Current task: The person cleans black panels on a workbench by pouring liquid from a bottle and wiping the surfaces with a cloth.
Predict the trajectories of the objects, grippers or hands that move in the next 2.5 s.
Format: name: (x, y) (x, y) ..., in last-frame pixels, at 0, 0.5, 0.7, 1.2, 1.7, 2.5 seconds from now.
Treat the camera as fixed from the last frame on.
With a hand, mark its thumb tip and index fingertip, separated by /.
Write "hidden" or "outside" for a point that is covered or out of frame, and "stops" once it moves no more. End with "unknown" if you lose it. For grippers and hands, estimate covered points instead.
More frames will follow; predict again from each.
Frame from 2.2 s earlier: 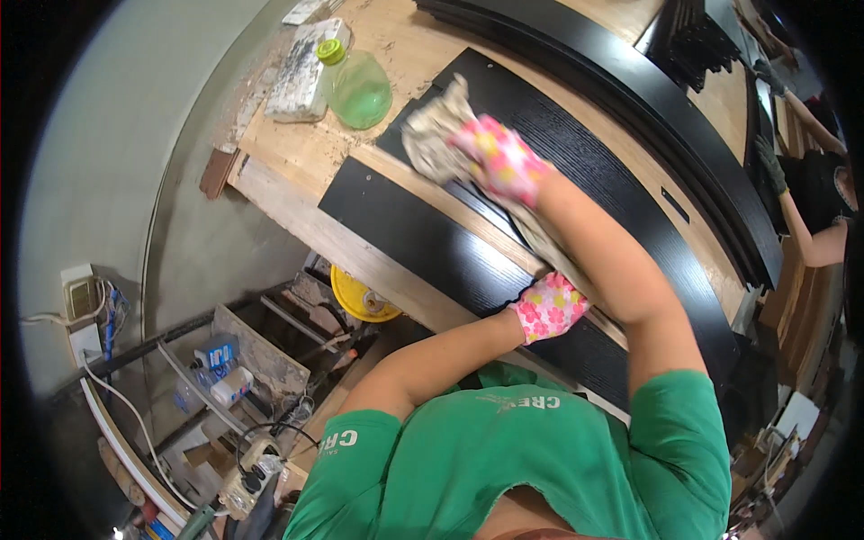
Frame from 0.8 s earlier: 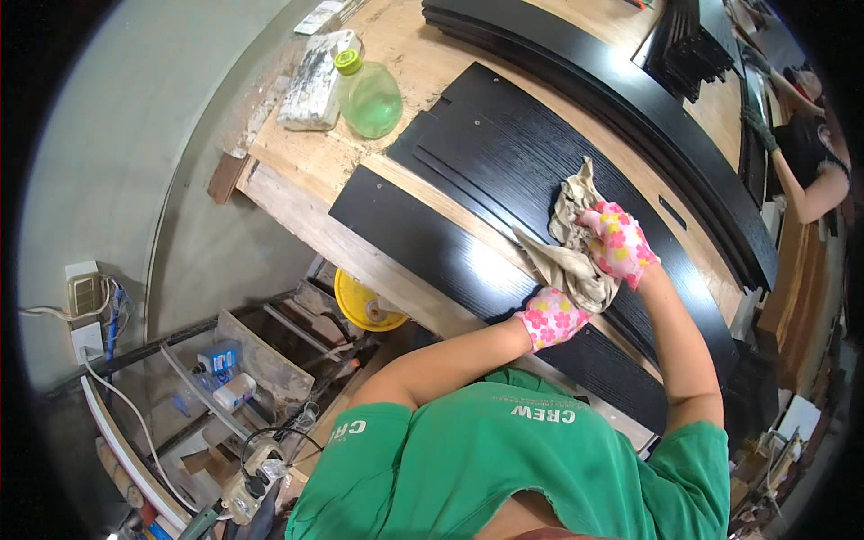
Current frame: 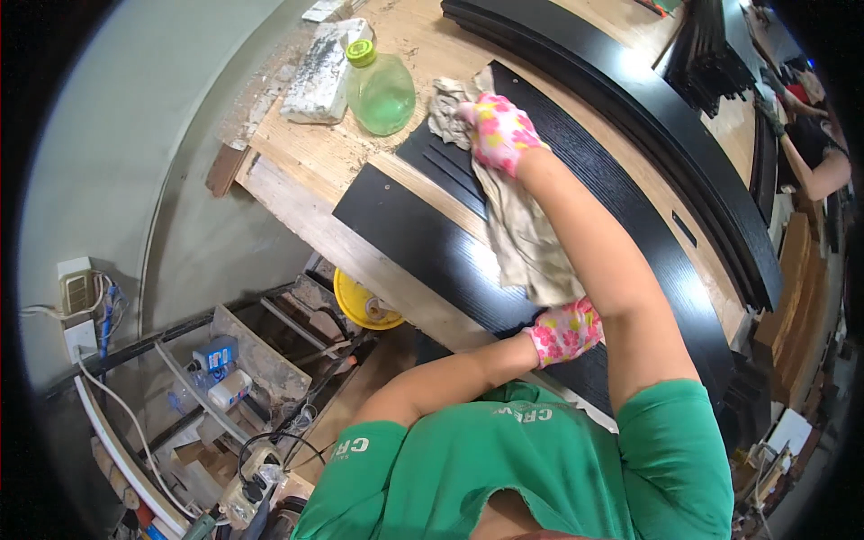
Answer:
beige wiping cloth: (506, 209) (587, 285) (579, 284) (572, 269) (567, 259) (509, 180)
green plastic bottle: (379, 92) (379, 92) (373, 87) (411, 137) (367, 100) (347, 106)
left hand: (597, 336)/(602, 320) (379, 124)/(307, 111) (388, 95)/(343, 78) (398, 139)/(415, 121) (378, 112)/(350, 90) (559, 293)/(562, 272)
right hand: (485, 142)/(461, 114) (616, 278)/(609, 255) (610, 273)/(604, 249) (593, 249)/(591, 226) (577, 235)/(576, 213) (527, 197)/(504, 174)

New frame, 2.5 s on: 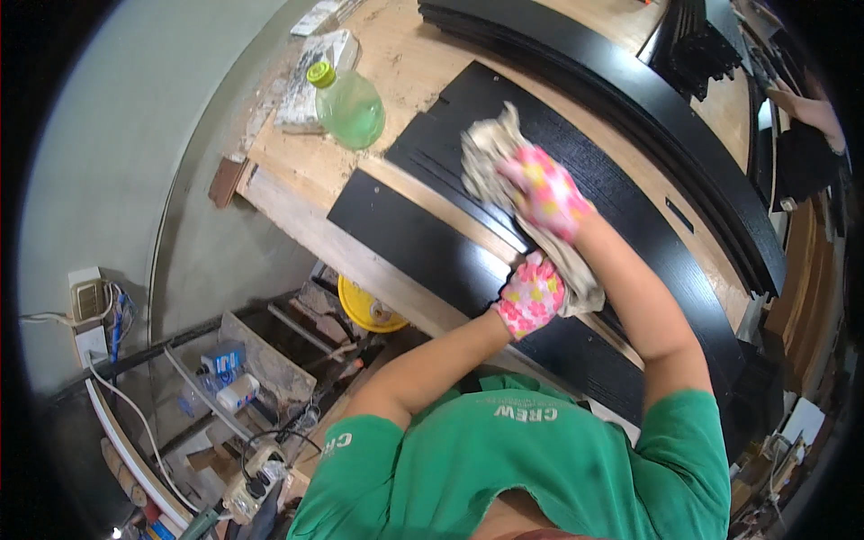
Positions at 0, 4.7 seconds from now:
beige wiping cloth: (506, 175) (589, 227)
right hand: (525, 192)/(501, 170) (571, 261)/(582, 243)

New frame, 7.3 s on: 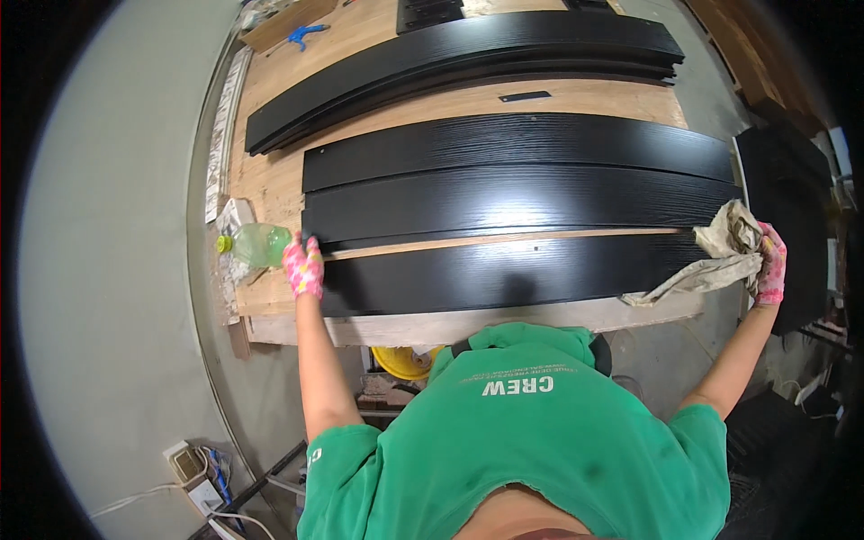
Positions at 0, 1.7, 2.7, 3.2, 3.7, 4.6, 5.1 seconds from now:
beige wiping cloth: (715, 254) (396, 206) (399, 184) (472, 154) (748, 298) (736, 240) (755, 242)
long black wood-grain panel: (527, 198) (514, 180) (514, 180) (514, 180) (514, 180) (536, 203) (553, 223)
left hand: (311, 241)/(299, 236) (501, 249)/(494, 228) (498, 240)/(490, 222) (484, 241)/(474, 220) (332, 227)/(323, 224) (306, 226)/(299, 237) (277, 228)/(273, 231)
right hand: (759, 237)/(747, 224) (398, 241)/(370, 244) (412, 217)/(386, 205) (479, 202)/(463, 179) (778, 291)/(771, 289) (738, 215)/(744, 214) (755, 215)/(754, 223)

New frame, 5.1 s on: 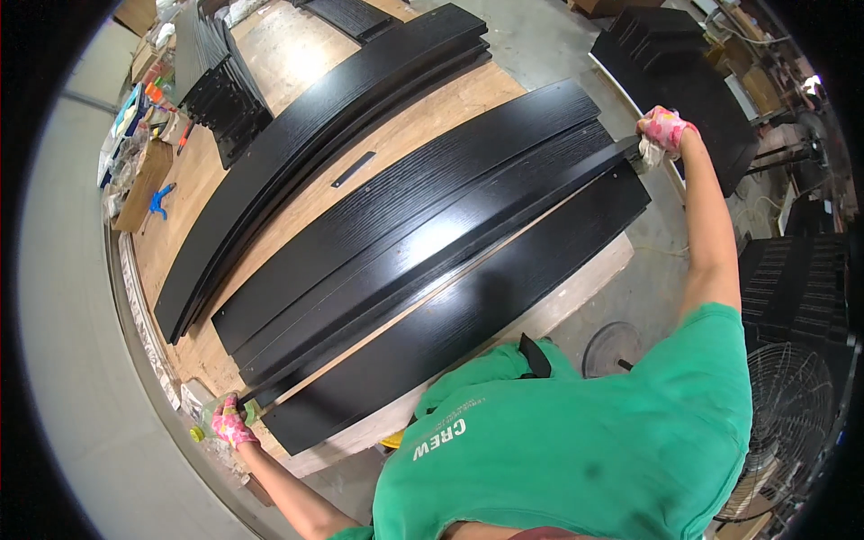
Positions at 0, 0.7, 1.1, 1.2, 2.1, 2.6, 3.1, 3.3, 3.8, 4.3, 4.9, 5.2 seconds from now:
beige wiping cloth: (652, 151) (631, 152) (584, 248) (608, 222) (477, 202) (278, 384) (383, 297) (417, 274) (334, 345) (326, 332) (310, 362) (316, 367)
green plastic bottle: (220, 418) (220, 418) (220, 418) (220, 418) (220, 418) (220, 418) (220, 418) (220, 418) (220, 418) (223, 411) (274, 428) (261, 436)
long black wood-grain panel: (452, 252) (432, 269) (409, 280) (407, 277) (372, 289) stops
left hand: (230, 394)/(228, 397) (265, 370)/(257, 367) (272, 409)/(263, 400) (257, 404)/(248, 395) (314, 366)/(302, 359) (360, 363)/(347, 357) (364, 363)/(353, 358) (359, 362)/(348, 356) (310, 397)/(310, 399) (231, 405)/(222, 418) (289, 420)/(269, 416) (276, 425)/(264, 416)
right hand: (637, 127)/(641, 133) (616, 110)/(609, 107) (611, 148)/(595, 147) (620, 138)/(609, 133) (534, 171)/(523, 147) (285, 357)/(269, 359) (420, 253)/(390, 256) (442, 237)/(413, 236) (366, 322)/(340, 327) (350, 325)/(341, 313) (300, 357)/(291, 355) (301, 365)/(296, 368)

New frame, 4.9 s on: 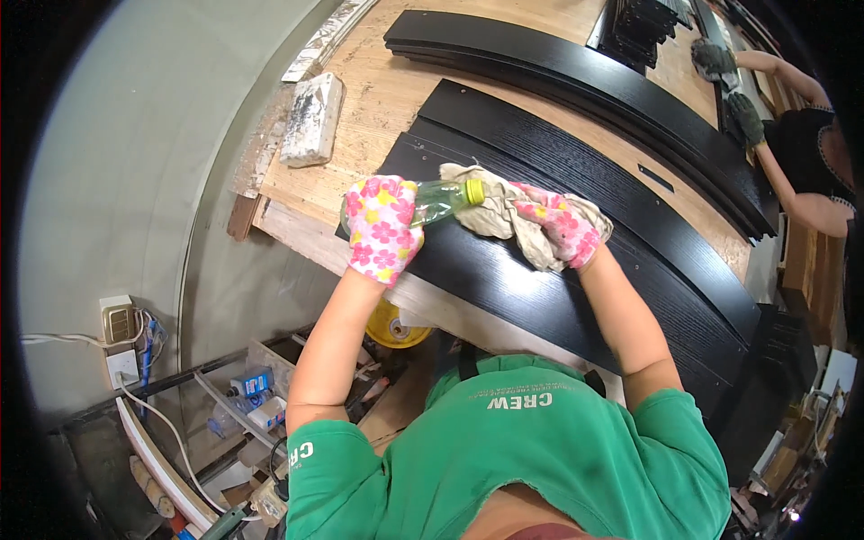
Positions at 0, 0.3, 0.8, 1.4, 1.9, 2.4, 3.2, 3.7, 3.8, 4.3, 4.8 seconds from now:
beige wiping cloth: (513, 216) (506, 223) (501, 197) (499, 170) (465, 169) (464, 170) (524, 187) (606, 248) (673, 298) (715, 319) (743, 340)
green plastic bottle: (412, 204) (394, 192) (386, 159) (350, 132) stops
left hand: (418, 214)/(415, 190) (408, 204)/(417, 185) (396, 163)/(383, 145) (440, 203)/(428, 188) (478, 232)/(472, 217) (480, 231)/(472, 219) (478, 239)/(475, 227) (453, 225)/(451, 216) (452, 223)/(452, 214) (454, 217)/(451, 206) (450, 215)/(447, 204)
right hand: (520, 204)/(502, 190) (503, 206)/(485, 200) (525, 184)/(506, 170) (509, 195)/(497, 174) (417, 142)/(417, 140) (426, 149)/(426, 144) (508, 188)/(505, 178) (570, 220)/(566, 217) (665, 276)/(656, 282) (625, 258)/(626, 254) (724, 397)/(731, 396)

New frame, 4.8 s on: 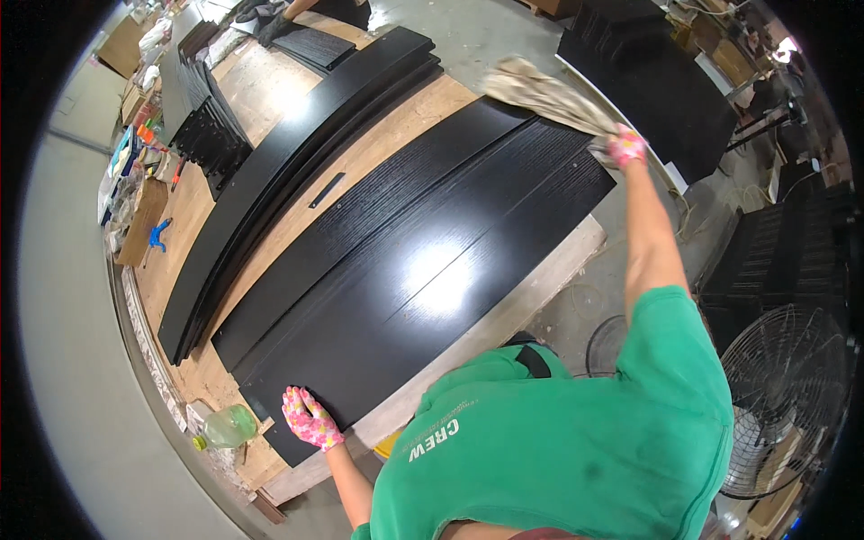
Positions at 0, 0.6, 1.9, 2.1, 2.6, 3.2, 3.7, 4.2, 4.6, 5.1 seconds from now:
beige wiping cloth: (553, 101) (387, 366) (398, 356) stops
long black wood-grain panel: (408, 259) (408, 259) (366, 246) (372, 246) (380, 236) (370, 225) stops
long black wood-grain panel: (456, 300) (456, 300) (456, 300) (456, 300) (456, 300) (456, 300) (447, 297) (431, 316) (400, 280) (389, 278)
left hand: (305, 392)/(298, 388) (279, 380)/(275, 378) (200, 369)/(205, 384) (207, 358)/(209, 371) (230, 356)/(225, 356) (307, 438)/(285, 448) (283, 442)/(281, 455) (288, 443)/(290, 444) (271, 397)/(259, 405) (253, 390)/(247, 401)
right hand: (613, 140)/(617, 129) (461, 353)/(441, 353) (573, 62)/(591, 75) (553, 59)/(569, 67) (500, 101)/(500, 88) (565, 155)/(573, 136) (587, 147)/(599, 149) (565, 104)/(580, 98) (580, 101)/(587, 92) (579, 72)/(589, 69)

